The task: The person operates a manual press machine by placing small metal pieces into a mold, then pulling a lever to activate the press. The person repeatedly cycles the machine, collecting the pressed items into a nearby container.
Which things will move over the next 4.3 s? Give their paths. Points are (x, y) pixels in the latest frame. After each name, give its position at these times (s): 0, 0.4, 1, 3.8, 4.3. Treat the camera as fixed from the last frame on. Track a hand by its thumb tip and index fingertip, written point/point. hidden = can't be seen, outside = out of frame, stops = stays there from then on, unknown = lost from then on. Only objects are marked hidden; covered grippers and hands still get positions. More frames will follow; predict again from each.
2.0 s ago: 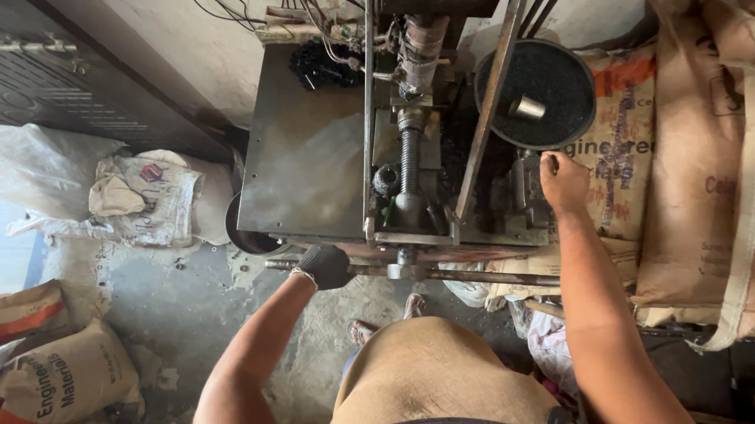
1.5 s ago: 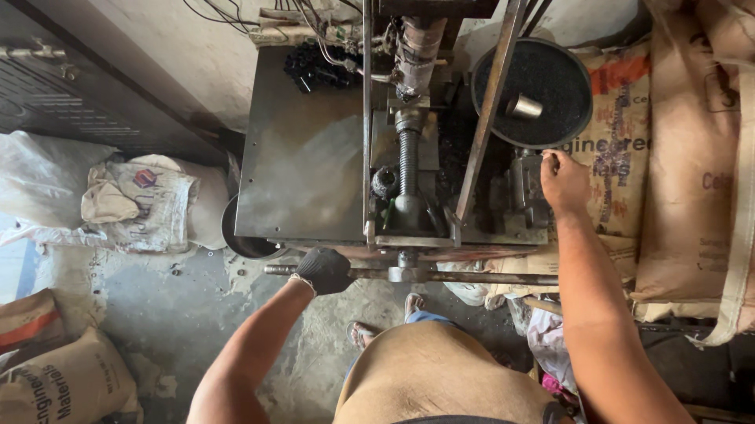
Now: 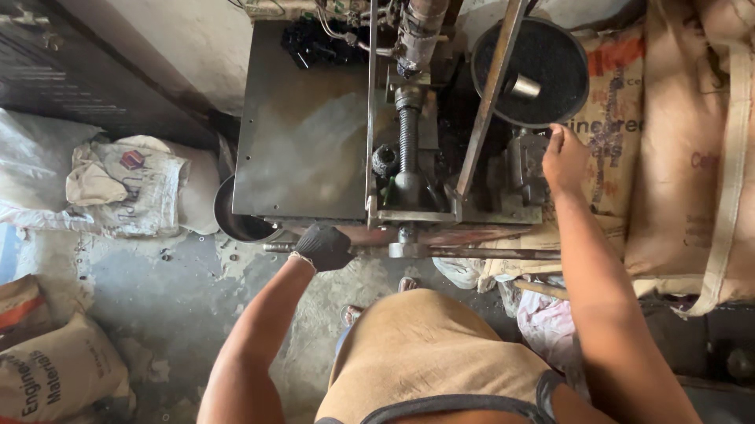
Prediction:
long steel crossbar screw handle: (407, 251) (410, 267) (413, 241) (437, 251) (453, 263)
left hand: (351, 254)/(338, 253) (349, 260)/(339, 260) (358, 247)/(347, 246) (328, 239)/(315, 236) (329, 246)/(317, 248)
right hand: (559, 128)/(553, 122) (579, 131)/(574, 121) (552, 188)/(560, 188) (725, 56)/(732, 51) (644, 236)/(617, 240)

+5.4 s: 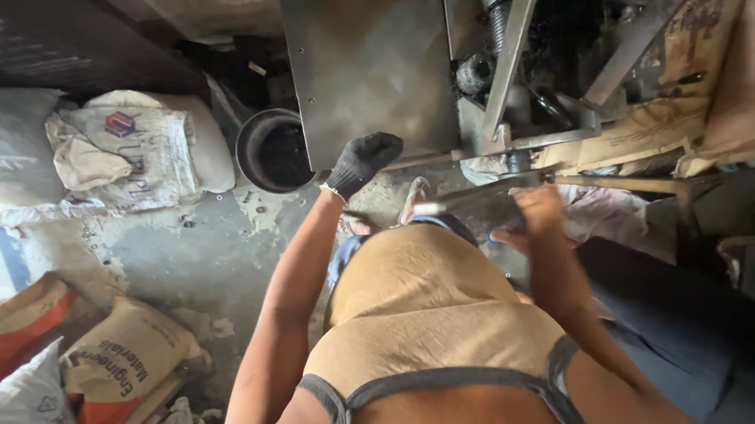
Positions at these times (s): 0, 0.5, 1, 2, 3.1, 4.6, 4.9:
two-part metal mold: hidden hidden hidden (389, 58) (413, 105) (367, 110) (371, 109)
left hand: (396, 152)/(398, 144) (399, 152)/(400, 144) (478, 24)/outside (385, 81)/(370, 38) (422, 126)/(421, 54) (361, 155)/(315, 87) (362, 158)/(320, 89)
right hand: (527, 210)/(527, 190) outside/(745, 163) unknown

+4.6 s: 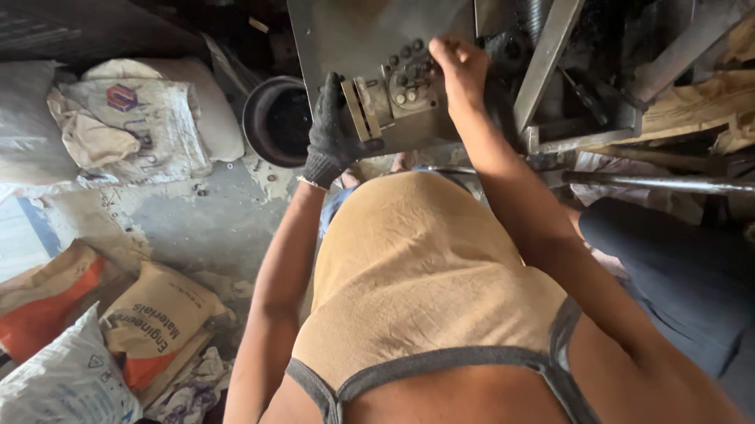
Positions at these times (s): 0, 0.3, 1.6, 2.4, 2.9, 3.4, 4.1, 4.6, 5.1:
long steel crossbar screw handle: (554, 178) (554, 178) (554, 178) (554, 178) (554, 178) (554, 178) (533, 178) (531, 181) (489, 185)
two-part metal mold: (387, 99) (390, 98) (406, 109) outside outside outside outside outside outside
left hand: (381, 146)/(330, 76) (382, 150)/(336, 79) (384, 149)/(374, 81) (479, 0)/outside outside outside outside outside (374, 121)/(373, 101)

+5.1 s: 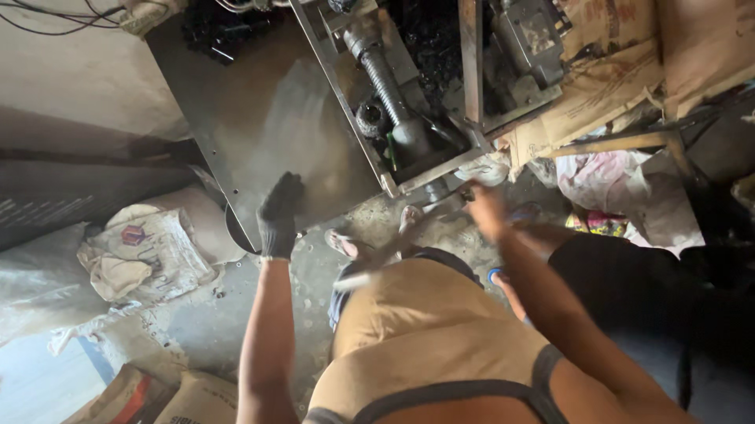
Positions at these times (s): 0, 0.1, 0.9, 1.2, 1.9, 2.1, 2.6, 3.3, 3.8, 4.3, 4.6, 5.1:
long steel crossbar screw handle: (442, 207) (441, 213) (441, 195) (455, 205) (440, 195) (453, 187) (428, 185) (416, 182) (423, 181) (427, 181) stops
left hand: (295, 190)/(291, 175) (297, 200)/(295, 186) (388, 234)/(389, 204) (393, 241)/(389, 232) (342, 247)/(333, 252) (357, 240)/(344, 244) (375, 214)/(373, 215) (372, 216)/(370, 216) (387, 215)/(377, 220) stops
right hand: (469, 195)/(463, 185) (408, 238)/(392, 225) (644, 90)/(631, 97) (642, 92)/(621, 116) (607, 83)/(588, 93) (610, 78)/(589, 84) (575, 80)/(573, 78) outside outside outside stops

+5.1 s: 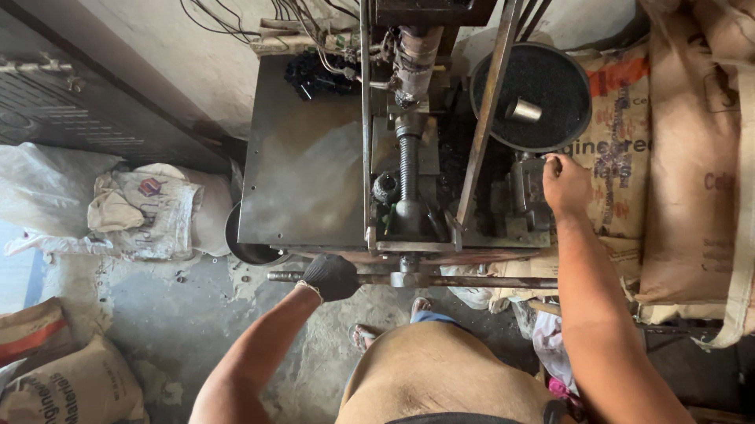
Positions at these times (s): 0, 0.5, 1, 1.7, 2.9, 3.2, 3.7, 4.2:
long steel crossbar screw handle: (409, 279) (409, 279) (410, 278) (413, 280) (414, 271) (414, 277) (426, 273) (432, 278)
small control switch lever: (550, 159) (550, 160) (551, 158) (560, 160) hidden hidden hidden (569, 158)
left hand: (355, 281)/(345, 284) (355, 280)/(347, 283) (358, 280)/(349, 282) (359, 282)/(351, 282) (362, 273)/(354, 272) (363, 276)/(355, 275) (345, 273)/(335, 267) (348, 275)/(336, 276)
right hand: (551, 159)/(549, 155) (551, 160)/(548, 155) (553, 158)/(551, 154) (562, 162)/(559, 155) (573, 220)/(571, 206) (574, 225)/(570, 209) (581, 231)/(571, 218) (578, 225)/(570, 215)

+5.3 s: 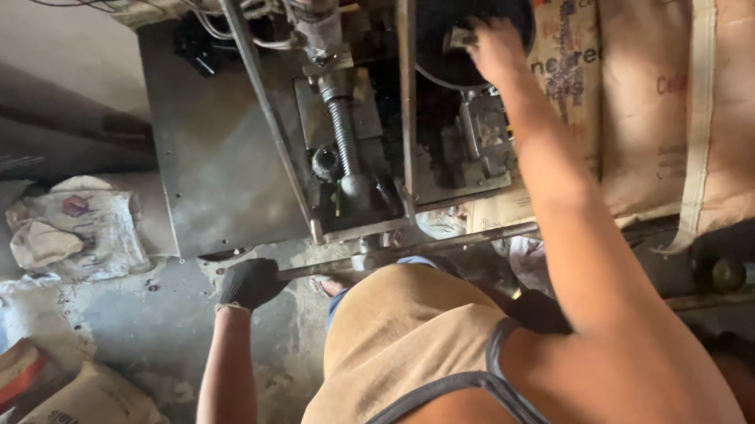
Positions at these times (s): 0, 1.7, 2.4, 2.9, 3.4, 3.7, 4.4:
long steel crossbar screw handle: (373, 260) (377, 251) (383, 245) (378, 253) (381, 241) (383, 240) (381, 247)
small steel cup: (462, 39) hidden hidden (501, 41) (483, 41) stops
small control switch lever: (493, 91) hidden hidden hidden (504, 81) (507, 81) (516, 91)
left hand: (289, 277)/(273, 278) (291, 271)/(279, 269) (294, 273)/(284, 266) (292, 273)/(282, 271) (295, 260)/(283, 262) (296, 261)/(285, 261) (291, 266)/(283, 265)

